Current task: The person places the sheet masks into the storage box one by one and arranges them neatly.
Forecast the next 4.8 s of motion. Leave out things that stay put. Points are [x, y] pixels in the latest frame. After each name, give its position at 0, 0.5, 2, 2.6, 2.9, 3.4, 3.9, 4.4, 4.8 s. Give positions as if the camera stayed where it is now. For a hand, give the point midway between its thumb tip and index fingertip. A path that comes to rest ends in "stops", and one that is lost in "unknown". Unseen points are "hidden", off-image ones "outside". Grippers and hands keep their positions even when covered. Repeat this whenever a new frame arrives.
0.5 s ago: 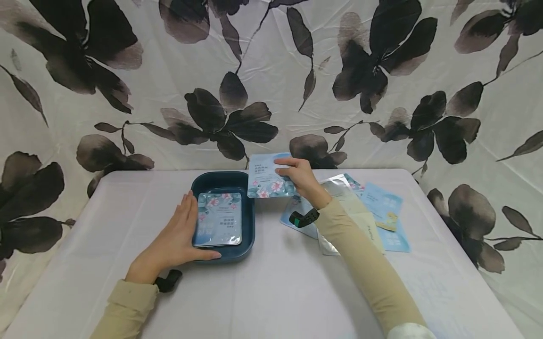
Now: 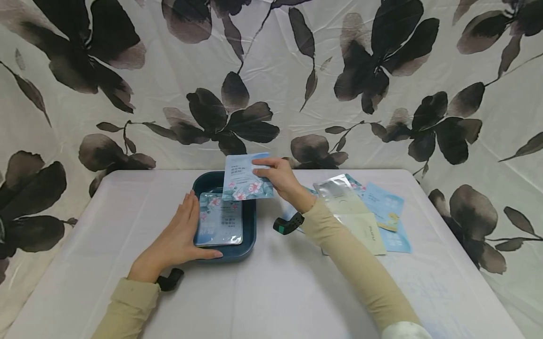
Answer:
blue floral sheet mask: [248, 176] [228, 192] [218, 215] stops
right hand: [245, 167] [231, 184] [218, 208] [222, 203] [224, 198] [245, 182] [282, 169] [323, 163] [335, 183]

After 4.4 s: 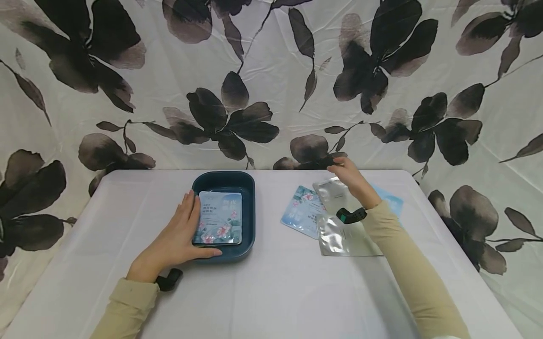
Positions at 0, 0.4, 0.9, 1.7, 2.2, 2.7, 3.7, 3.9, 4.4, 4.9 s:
silver and pale green sheet mask: [338, 196] [338, 196] [339, 196] [339, 195] [336, 186] [332, 174] [293, 168] [277, 172] [246, 187] [225, 203]
right hand: [323, 163] [335, 183] [333, 193] [334, 192] [339, 181] [334, 165] [294, 164] [281, 167] [253, 178] [233, 195]

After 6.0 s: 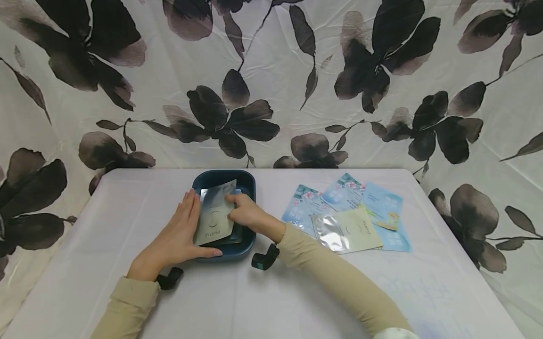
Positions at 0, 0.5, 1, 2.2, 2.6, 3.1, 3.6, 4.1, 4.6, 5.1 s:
silver and pale green sheet mask: [347, 230] [347, 230] [347, 230] [347, 230] [347, 230] [349, 236] [347, 234] [346, 233] [346, 229] [330, 219]
right hand: [220, 206] [216, 207] [224, 198] [314, 202] [327, 214] [329, 222] [330, 223] [331, 223] [334, 215] [320, 207]

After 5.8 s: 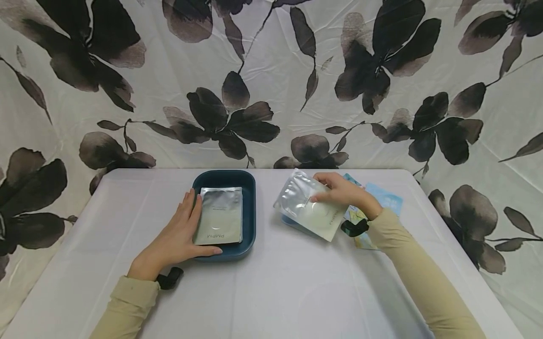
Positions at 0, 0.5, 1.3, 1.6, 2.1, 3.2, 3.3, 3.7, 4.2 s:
silver and pale green sheet mask: [311, 205] [300, 196] [271, 185] [255, 186] [240, 195] [217, 211] [217, 211] [217, 213] [219, 215]
right hand: [302, 195] [288, 182] [266, 174] [255, 176] [244, 186] [225, 204] [225, 204] [221, 206] [222, 198]

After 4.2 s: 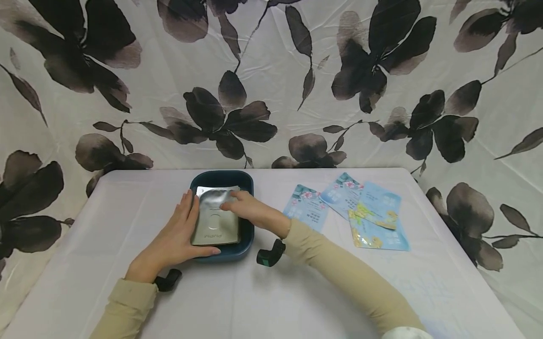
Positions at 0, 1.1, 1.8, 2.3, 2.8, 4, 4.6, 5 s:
blue and yellow sheet mask: [378, 205] [378, 205] [378, 205] [378, 205] [378, 205] [373, 205] [371, 201] [362, 195]
right hand: [220, 199] [280, 171] [343, 160] [385, 168] [393, 191] [367, 199] [369, 192] [359, 186]

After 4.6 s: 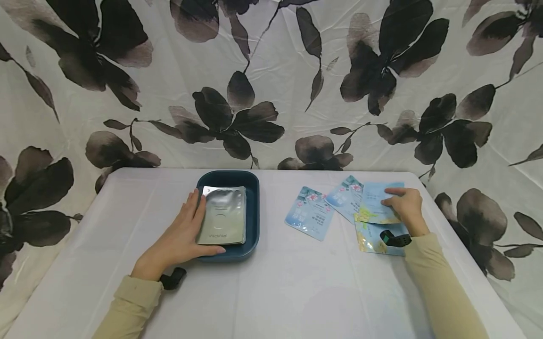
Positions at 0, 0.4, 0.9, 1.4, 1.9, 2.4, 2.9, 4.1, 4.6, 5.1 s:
blue and yellow sheet mask: [379, 203] [370, 197] [345, 184] [311, 175] [273, 181] [243, 200] [224, 214] stops
right hand: [376, 195] [366, 189] [344, 177] [313, 171] [275, 175] [245, 193] [231, 206] [236, 198] [293, 178] [345, 193]

